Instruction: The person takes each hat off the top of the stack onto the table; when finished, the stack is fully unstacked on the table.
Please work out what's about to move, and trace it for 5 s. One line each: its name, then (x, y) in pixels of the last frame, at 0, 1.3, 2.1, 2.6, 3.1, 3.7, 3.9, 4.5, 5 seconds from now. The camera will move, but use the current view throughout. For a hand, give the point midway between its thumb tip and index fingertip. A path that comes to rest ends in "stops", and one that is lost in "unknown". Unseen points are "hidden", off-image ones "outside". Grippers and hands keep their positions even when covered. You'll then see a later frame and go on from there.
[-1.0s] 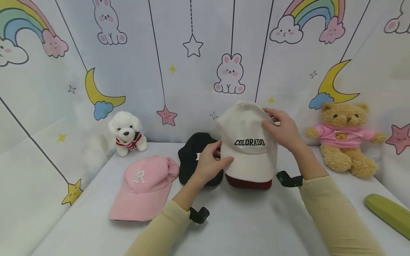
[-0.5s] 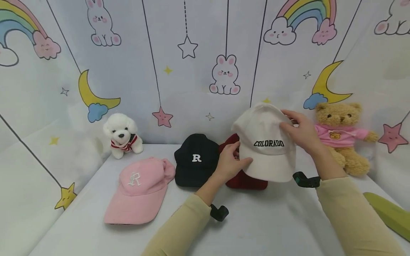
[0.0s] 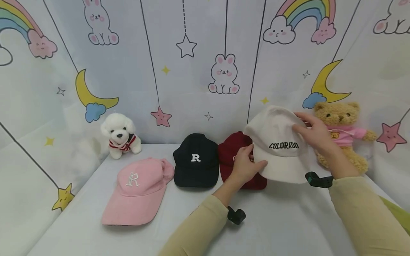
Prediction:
cream Colorado baseball cap: (281, 145) (295, 165) (295, 166) (292, 163) stops
right hand: (295, 119) (301, 142) (300, 146) (292, 160) (289, 157) (288, 155) (284, 151) (258, 143) (235, 140)

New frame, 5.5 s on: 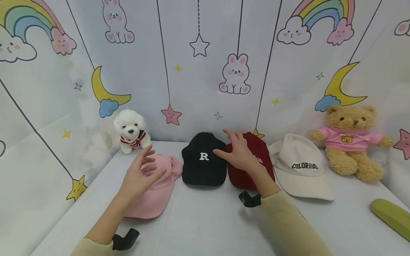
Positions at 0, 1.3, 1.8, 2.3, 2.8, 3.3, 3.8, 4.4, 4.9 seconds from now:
pink baseball cap with R logo: (149, 185) (149, 185) (149, 185) (146, 185) (145, 183) (145, 182) (147, 178) (151, 168) (156, 163)
left hand: (159, 158) (126, 176) (126, 183) (126, 184) (127, 188) (128, 185) (130, 183) (135, 173) (142, 168)
right hand: (221, 141) (175, 147) (166, 155) (163, 163) (158, 155) (156, 154) (159, 151) (163, 142) (169, 139)

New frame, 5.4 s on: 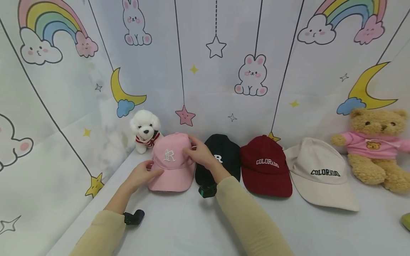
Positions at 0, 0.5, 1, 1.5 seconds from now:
right hand: (186, 143) (190, 145) (200, 143) (204, 142)

